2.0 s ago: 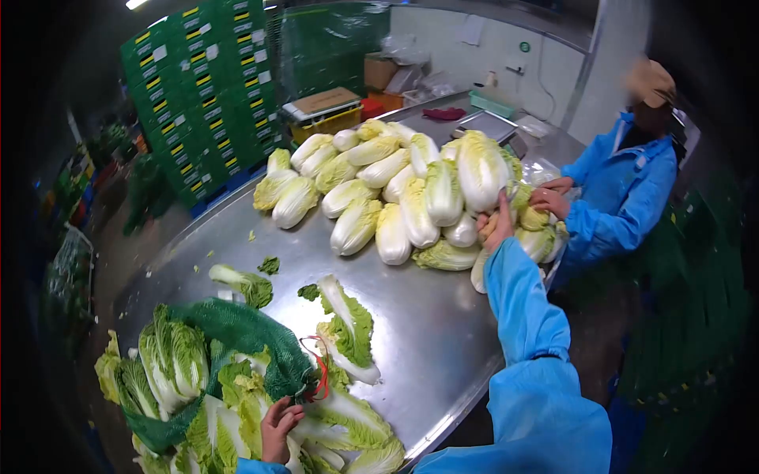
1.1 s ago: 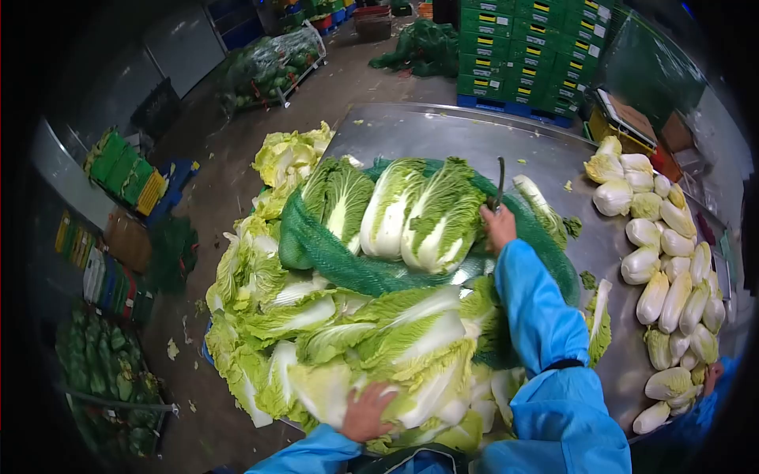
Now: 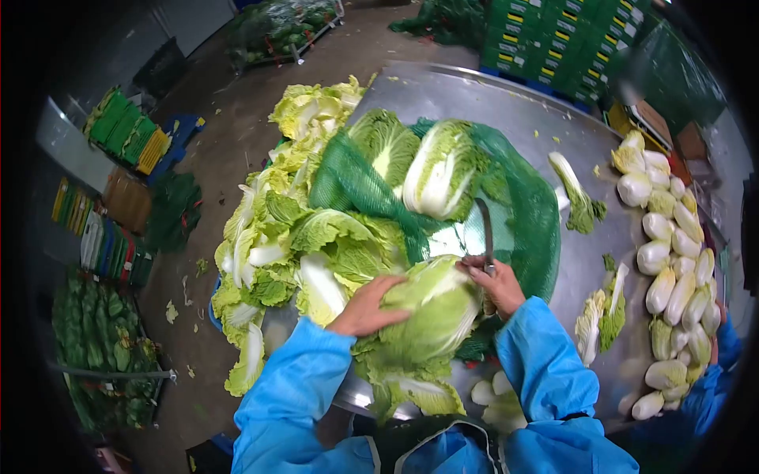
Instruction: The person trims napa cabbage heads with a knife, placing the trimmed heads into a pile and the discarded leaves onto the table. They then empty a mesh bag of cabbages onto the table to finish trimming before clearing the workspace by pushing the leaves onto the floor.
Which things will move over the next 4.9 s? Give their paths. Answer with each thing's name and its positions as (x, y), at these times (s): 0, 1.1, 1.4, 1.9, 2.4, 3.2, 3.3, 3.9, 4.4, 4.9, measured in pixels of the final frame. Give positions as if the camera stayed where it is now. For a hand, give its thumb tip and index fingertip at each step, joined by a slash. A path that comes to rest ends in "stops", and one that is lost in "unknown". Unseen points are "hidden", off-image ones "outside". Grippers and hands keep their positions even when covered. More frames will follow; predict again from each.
curved knife: (487, 239) (498, 355) (490, 344) (485, 338) (474, 344) (440, 346) (446, 352) (494, 359) (552, 335) (616, 386)
napa cabbage head: (432, 310) (438, 343) (439, 341) (439, 349) (420, 359) (395, 363) (398, 372) (378, 339) (464, 370) (614, 338)
left hand: (407, 316)/(402, 280) (425, 377)/(429, 321) (425, 371)/(427, 314) (423, 379)/(418, 330) (421, 376)/(406, 354) (352, 363)/(347, 356) (371, 389)/(360, 376) (387, 383)/(381, 340) (470, 372)/(504, 389) (622, 354)/(613, 336)
right hand: (474, 268)/(471, 258) (498, 365)/(504, 359) (492, 356)/(499, 351) (484, 354)/(486, 346) (482, 357)/(482, 334) (426, 386)/(440, 357) (429, 390)/(443, 364) (458, 405)/(456, 369) (553, 356)/(523, 341) (610, 386)/(619, 367)

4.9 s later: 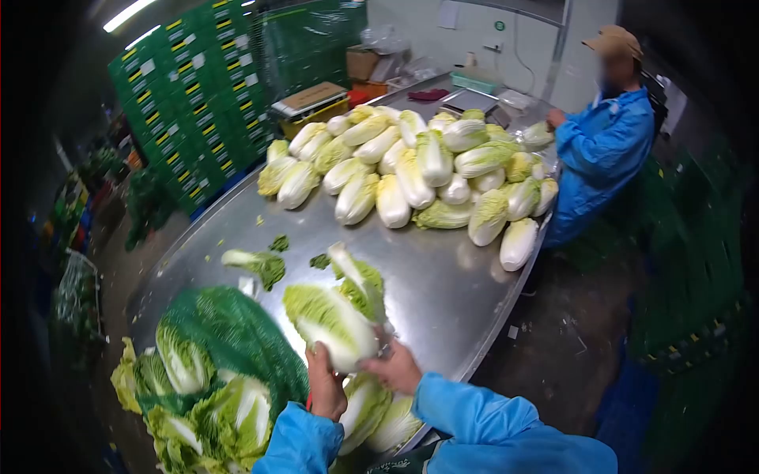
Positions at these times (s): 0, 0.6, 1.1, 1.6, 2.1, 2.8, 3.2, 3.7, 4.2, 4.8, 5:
curved knife: (383, 344) hidden hidden (177, 353) (163, 316) (197, 406) (203, 409) (274, 455) (261, 453) (259, 443) (230, 442)
napa cabbage head: (332, 326) (504, 128) hidden hidden hidden hidden hidden hidden hidden hidden hidden
napa cabbage head: (184, 357) (184, 357) (184, 357) (184, 357) (186, 354) (219, 423) (217, 446) outside (261, 465) (257, 469) (256, 473)
heap of loose cabbage leaves: (213, 427) (213, 427) (245, 438) (234, 472) (197, 465) stops
left hand: (318, 345)/(319, 333) (340, 349)/(338, 343) (343, 426)/(312, 407) outside outside (213, 436)/(186, 422) (219, 471)/(184, 449) outside/(240, 470) outside/(227, 459) outside/(223, 466) outside
right hand: (364, 360)/(369, 330) (517, 137)/(512, 146) (457, 167)/(460, 166) (185, 373)/(190, 371) (162, 327)/(174, 327) (204, 432)/(203, 423) (213, 439)/(216, 426) (293, 467)/(294, 458) (282, 463)/(282, 456) (275, 459)/(271, 452) (252, 464)/(246, 455)

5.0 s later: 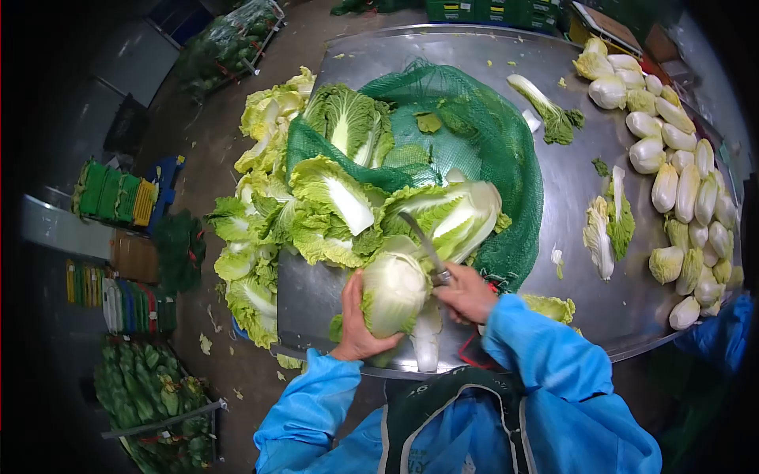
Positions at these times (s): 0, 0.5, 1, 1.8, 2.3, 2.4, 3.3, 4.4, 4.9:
curved knife: (428, 248) (435, 268) (432, 279) (425, 298) (425, 284) (444, 269) (462, 255) (491, 237) (536, 197)
napa cabbage head: (394, 293) (396, 307) (388, 308) (389, 305) (400, 289) (391, 295) (370, 311) (402, 297) (425, 284)
left hand: (402, 332)/(364, 274) (376, 305)/(369, 290) (338, 298)/(340, 290) (379, 308)/(370, 282) (403, 290)/(380, 254) (396, 304)/(365, 255) (355, 339)/(343, 294) (376, 299)/(425, 291) (398, 284)/(449, 273)
right hand: (435, 293)/(427, 274) (434, 292)/(440, 276) (418, 257)/(428, 247) (402, 324)/(421, 310) (412, 324)/(419, 324) (430, 310)/(429, 311) (451, 280)/(448, 276) (478, 273)/(466, 249) (512, 243)/(516, 224)

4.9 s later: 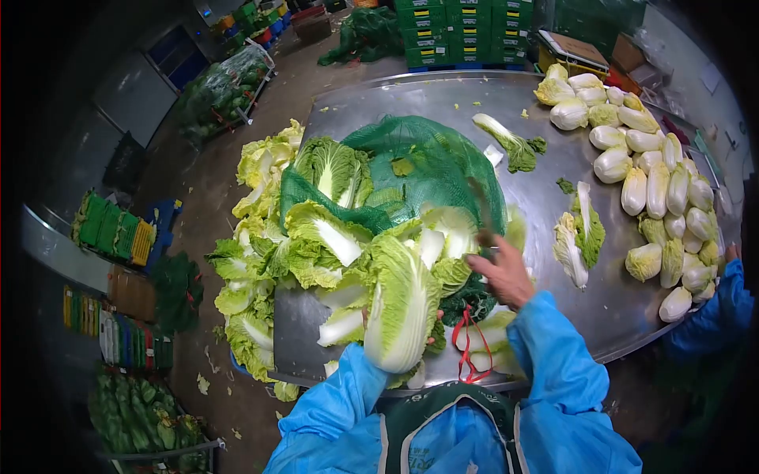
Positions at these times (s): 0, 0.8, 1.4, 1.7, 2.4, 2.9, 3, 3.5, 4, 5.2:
curved knife: (484, 216) (519, 221) (618, 257) (426, 283) (488, 227) (472, 234) (501, 241) (497, 310) (629, 242) hidden
napa cabbage head: (401, 303) (394, 307) (326, 265) (376, 259) (369, 268) (394, 268) (393, 269) (443, 258) (562, 230) (574, 239)
left hand: (374, 300)/(419, 290) (365, 309)/(404, 290) (326, 279)/(319, 269) (365, 282)/(326, 264) (340, 289)/(379, 259) (387, 281)/(401, 264) (376, 281)/(404, 261) (415, 282)/(454, 255) (534, 228)/(567, 228) (615, 276)/(594, 224)
right hand: (465, 256)/(472, 242) (483, 258)/(484, 256) (532, 271)/(539, 267) (407, 298)/(425, 247) (457, 248)/(468, 234) (437, 271)/(439, 263) (464, 259)/(466, 255) (476, 317)/(492, 271) (595, 278)/(598, 260) (561, 248)/(559, 247)

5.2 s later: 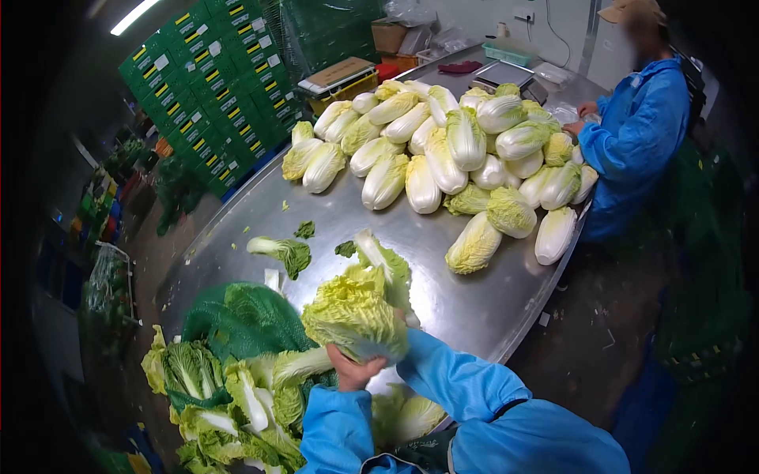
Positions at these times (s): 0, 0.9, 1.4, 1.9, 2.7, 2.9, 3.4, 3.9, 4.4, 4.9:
curved knife: hidden hidden (500, 180) (216, 370) (249, 356) (277, 357) (179, 299) (175, 326) (161, 330) (254, 408)
green mesh bag: (243, 332) (243, 332) (243, 332) (241, 356) (250, 367) (253, 377) (231, 349) (236, 337) stops
napa cabbage head: (353, 318) (550, 169) hidden hidden hidden hidden hidden hidden hidden hidden
napa cabbage head: (192, 370) (192, 370) (192, 370) (192, 370) (194, 363) (200, 366) (199, 338) (200, 337) (174, 346) (267, 431)
leafy green napa cabbage: hidden hidden hidden hidden hidden (177, 371) (186, 354) (196, 336) (208, 316) (208, 316)
heap of loose cabbage leaves: (249, 415) (249, 415) (268, 434) (263, 461) (220, 443) (220, 443) (220, 443) (215, 417) (213, 403) (210, 406)
left hand: (379, 354)/(333, 316) (380, 345)/(365, 327) (344, 437)/(324, 422) outside (172, 376)/(168, 368) (179, 397)/(176, 393) (220, 396)/(215, 387) (249, 423)/(224, 402) (230, 432)/(228, 416) (247, 440)/(234, 416)
right hand: (370, 314)/(373, 311) (542, 191)/(553, 190) (482, 205)/(484, 199) (226, 390)/(229, 382) (254, 374)/(258, 362) (278, 370)/(278, 356) (182, 319)/(190, 307) (177, 337)/(179, 328) (176, 356)/(169, 350) (258, 430)/(263, 424)

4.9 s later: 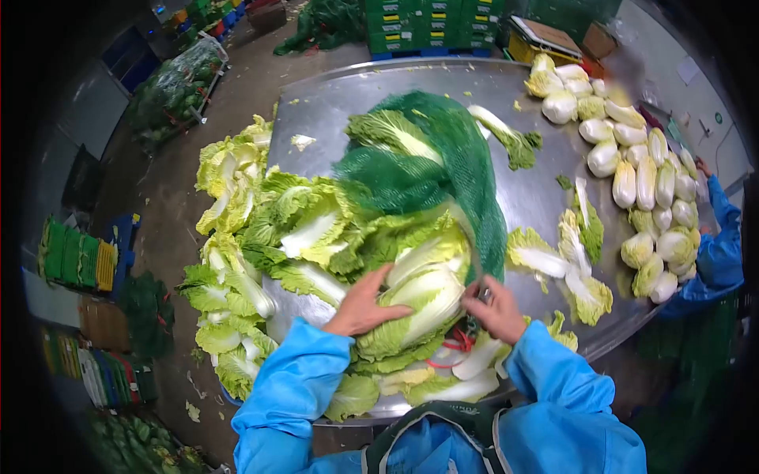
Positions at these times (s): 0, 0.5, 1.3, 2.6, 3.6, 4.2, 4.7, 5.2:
curved knife: (478, 273) (473, 310) (455, 292) (456, 256) (428, 323) (401, 323) (372, 291) (434, 271)
napa cabbage head: (415, 306) (424, 312) (429, 305) (422, 316) (389, 366) (380, 337) (374, 336) (371, 356)
left hand: (407, 310)/(391, 268) (431, 340)/(416, 288) (428, 328)/(414, 279) (438, 360)/(386, 298) (349, 380)/(359, 367) (387, 356)/(360, 342) (383, 349)/(333, 348) (365, 366)/(349, 353)
right hand: (464, 304)/(469, 297) (481, 326)/(489, 317) (470, 321)/(479, 310) (458, 311)/(459, 275) (429, 354)/(435, 352) (397, 340)/(394, 317) (391, 306)/(399, 304) (427, 279)/(433, 276)

